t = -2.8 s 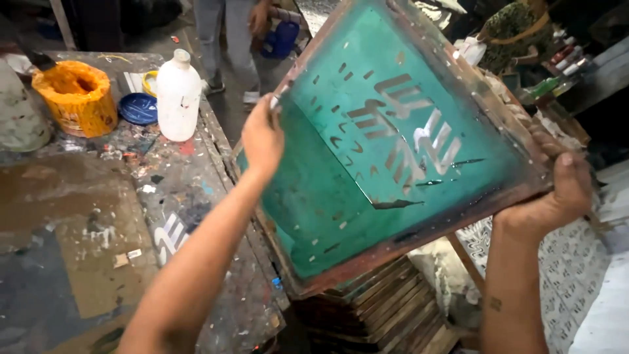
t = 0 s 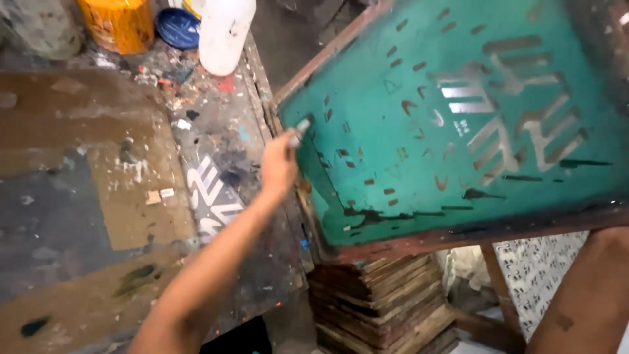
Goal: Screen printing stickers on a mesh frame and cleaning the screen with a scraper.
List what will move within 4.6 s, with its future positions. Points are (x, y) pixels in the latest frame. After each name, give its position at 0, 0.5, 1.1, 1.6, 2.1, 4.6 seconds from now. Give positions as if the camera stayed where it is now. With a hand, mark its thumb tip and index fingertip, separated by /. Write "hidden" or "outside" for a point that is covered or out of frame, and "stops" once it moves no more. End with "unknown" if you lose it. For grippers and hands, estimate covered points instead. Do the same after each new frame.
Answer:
green mesh printing screen with wooden frame: hidden hidden (388, 163) (418, 158) (428, 139) (372, 184)
small metal scraper with black rubber blade: (299, 132) (304, 221) (288, 232) (334, 226) (378, 202) hidden
left hand: (293, 149)/(295, 137) (302, 218)/(302, 211) (275, 228)/(284, 219) (315, 215)/(330, 206) (352, 189)/(371, 177) outside

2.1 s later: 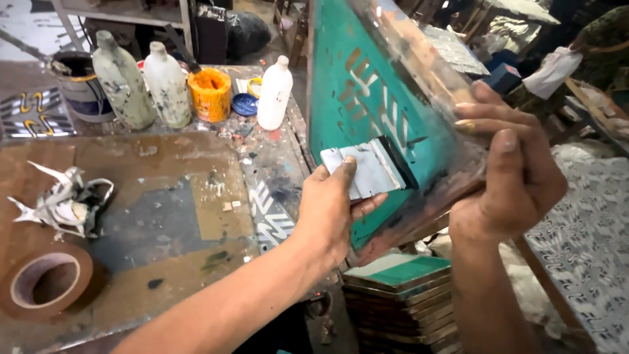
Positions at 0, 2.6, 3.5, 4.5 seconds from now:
green mesh printing screen with wooden frame: (378, 123) (379, 182) stops
small metal scraper with black rubber blade: (368, 169) hidden (230, 211) (336, 230)
crumpled white rag: (67, 202) (94, 225) (134, 226) (199, 206)
left hand: (350, 159)/(364, 158) (100, 214)/(111, 209) (137, 238)/(136, 239) (222, 213)/(215, 202)
right hand: (508, 132)/(475, 122) (356, 214)/(359, 181) (238, 203)/(234, 199) (342, 223)/(344, 212)

